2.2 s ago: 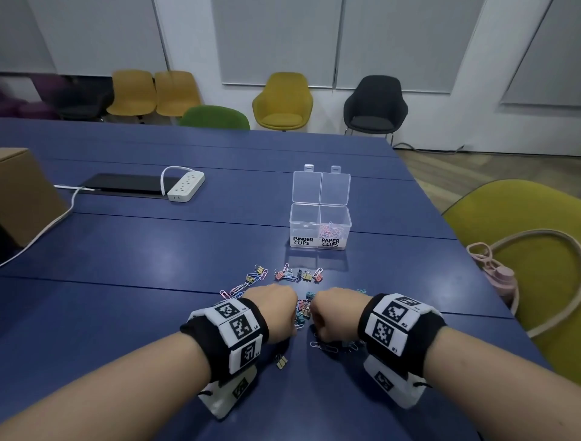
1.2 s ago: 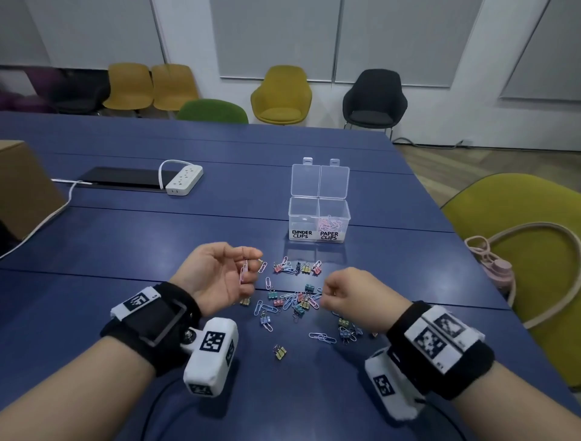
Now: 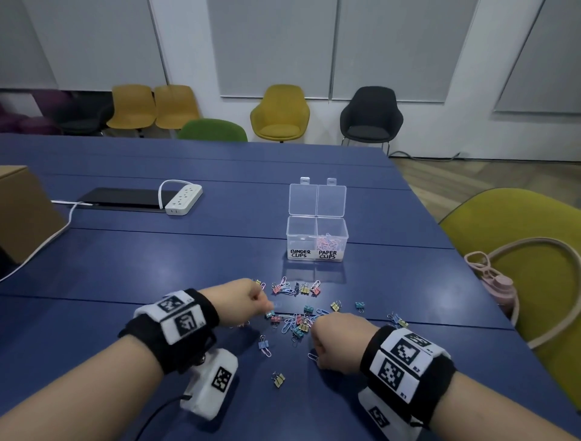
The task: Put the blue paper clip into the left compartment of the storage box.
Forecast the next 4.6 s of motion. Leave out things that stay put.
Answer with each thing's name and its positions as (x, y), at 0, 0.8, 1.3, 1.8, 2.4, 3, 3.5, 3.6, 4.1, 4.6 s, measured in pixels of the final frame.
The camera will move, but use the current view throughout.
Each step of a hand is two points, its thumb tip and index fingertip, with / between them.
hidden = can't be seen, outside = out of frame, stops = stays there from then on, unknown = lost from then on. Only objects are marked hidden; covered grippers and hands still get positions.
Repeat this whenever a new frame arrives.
left hand: (275, 306)/(261, 313) (317, 198)/(329, 206) (302, 173)/(317, 198) (217, 292)/(219, 287) (230, 326)/(228, 300) (229, 316)/(227, 308) (225, 314)/(221, 311) (220, 314)/(217, 310) (216, 313)/(214, 309) (230, 274)/(210, 273)
right hand: (325, 351)/(333, 349) (356, 262)/(353, 257) (342, 195)/(332, 193) (324, 239)/(312, 242) (271, 301)/(256, 293) (273, 302)/(264, 300) (285, 297)/(286, 302) (285, 285)/(285, 287) (299, 264)/(300, 265) (289, 290)/(287, 283)

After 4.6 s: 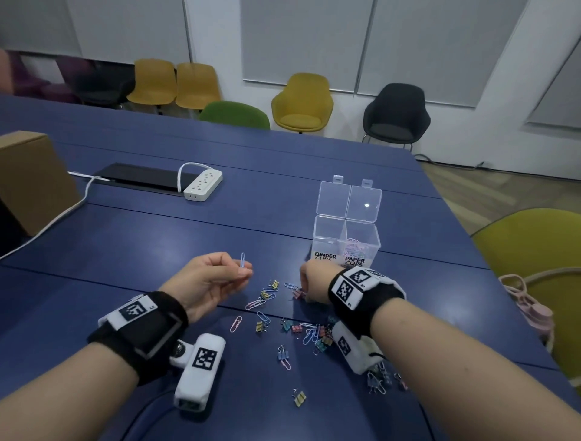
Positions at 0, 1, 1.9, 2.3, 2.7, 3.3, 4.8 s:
bunch of pink and blue paper clips: (242, 261) hidden hidden hidden hidden (285, 323) hidden
bunch of blue and pink paper clips: hidden (345, 311) hidden hidden hidden (422, 347) hidden
left hand: (255, 276)/(233, 273) (255, 302)/(254, 303) (249, 326)/(247, 314) (262, 322)/(263, 310) (262, 307)/(257, 312) (303, 313)/(307, 306) (328, 340)/(325, 343)
right hand: (310, 296)/(308, 288) (335, 297)/(337, 296) (313, 331)/(305, 321) (313, 325)/(307, 329) (320, 302)/(327, 303) (421, 322)/(403, 319) (385, 340)/(397, 335)

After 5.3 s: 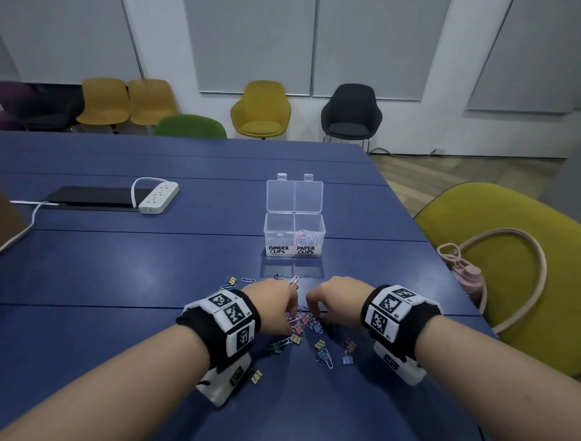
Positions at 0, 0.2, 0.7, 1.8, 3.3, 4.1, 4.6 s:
left hand: (291, 324)/(294, 314) (289, 320)/(292, 319) (275, 298)/(268, 303) (244, 332)/(241, 333) (300, 345)/(298, 350) (300, 353)/(294, 353) (294, 332)/(286, 339)
right hand: (325, 317)/(314, 313) (325, 318)/(318, 317) (333, 331)/(339, 334) (300, 337)/(279, 334) (313, 335)/(309, 331) (331, 337)/(314, 337) (330, 342)/(309, 336)

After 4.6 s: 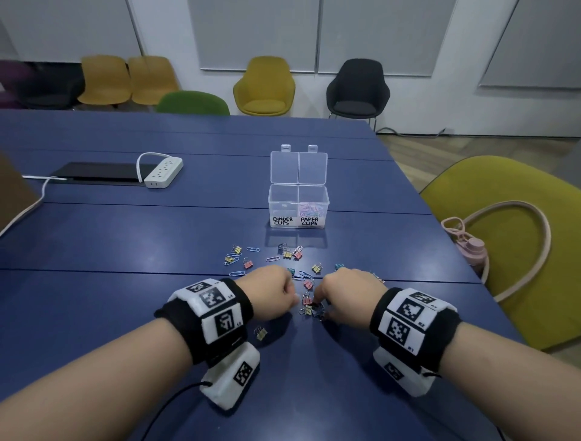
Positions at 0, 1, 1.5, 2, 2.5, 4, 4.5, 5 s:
bunch of pink and blue paper clips: hidden hidden hidden (274, 291) hidden hidden hidden (203, 244)
left hand: (297, 294)/(290, 300) (293, 315)/(314, 308) (283, 321)/(307, 320) (287, 278)/(291, 281) (293, 301)/(291, 308) (239, 275)/(237, 252) (237, 268)/(232, 267) (212, 232)/(204, 235)
right hand: (332, 304)/(312, 300) (319, 303)/(319, 294) (316, 302)/(325, 308) (312, 275)/(315, 268) (306, 300)/(304, 302) (296, 279)/(309, 272) (301, 280)/(304, 272) (290, 248)/(300, 247)

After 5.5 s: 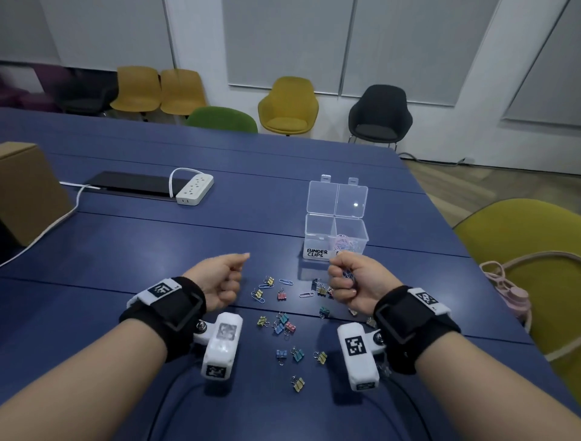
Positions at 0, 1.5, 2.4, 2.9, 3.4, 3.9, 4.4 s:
bunch of pink and blue paper clips: hidden hidden hidden hidden (265, 263) (266, 286) (257, 303)
bunch of blue and pink paper clips: (348, 275) hidden hidden hidden (424, 288) (437, 303) (437, 311)
left hand: (247, 257)/(235, 266) (266, 285)/(262, 274) (263, 286)/(276, 278) (271, 286)/(268, 286) (271, 254)/(264, 255) (278, 272)/(269, 271) (274, 287)/(278, 290)
right hand: (330, 263)/(342, 262) (312, 289)/(295, 277) (308, 296)/(315, 292) (306, 295)/(318, 293) (400, 270)/(406, 273) (416, 290)/(436, 292) (427, 298)/(412, 292)

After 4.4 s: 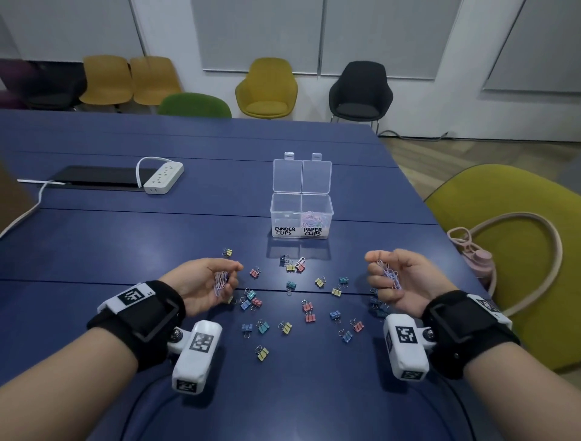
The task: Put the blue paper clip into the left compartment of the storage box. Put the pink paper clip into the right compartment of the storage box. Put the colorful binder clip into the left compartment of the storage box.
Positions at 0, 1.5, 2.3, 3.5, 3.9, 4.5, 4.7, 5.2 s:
bunch of pink and blue paper clips: (221, 282) (289, 209) hidden hidden hidden hidden hidden hidden
bunch of blue and pink paper clips: (389, 274) (315, 212) hidden hidden hidden hidden hidden hidden
bunch of colorful binder clips: (250, 300) (250, 300) (250, 300) (248, 297) (245, 296) (226, 288) (219, 285) (200, 278)
bunch of blue and teal binder clips: (379, 305) (379, 305) (379, 305) (363, 295) hidden hidden hidden (390, 288)
left hand: (238, 265)/(242, 268) (301, 198)/(302, 200) (295, 151)/(322, 174) (246, 312)/(254, 289) (248, 310)/(255, 297) (236, 300)/(241, 297) (232, 290)/(239, 296) (203, 289)/(199, 262)
right hand: (378, 262)/(369, 259) (322, 172)/(314, 178) (366, 180)/(353, 202) (364, 308)/(363, 291) (366, 309)/(368, 300) (362, 301)/(363, 298) (372, 299)/(374, 301) (381, 279)/(379, 280)

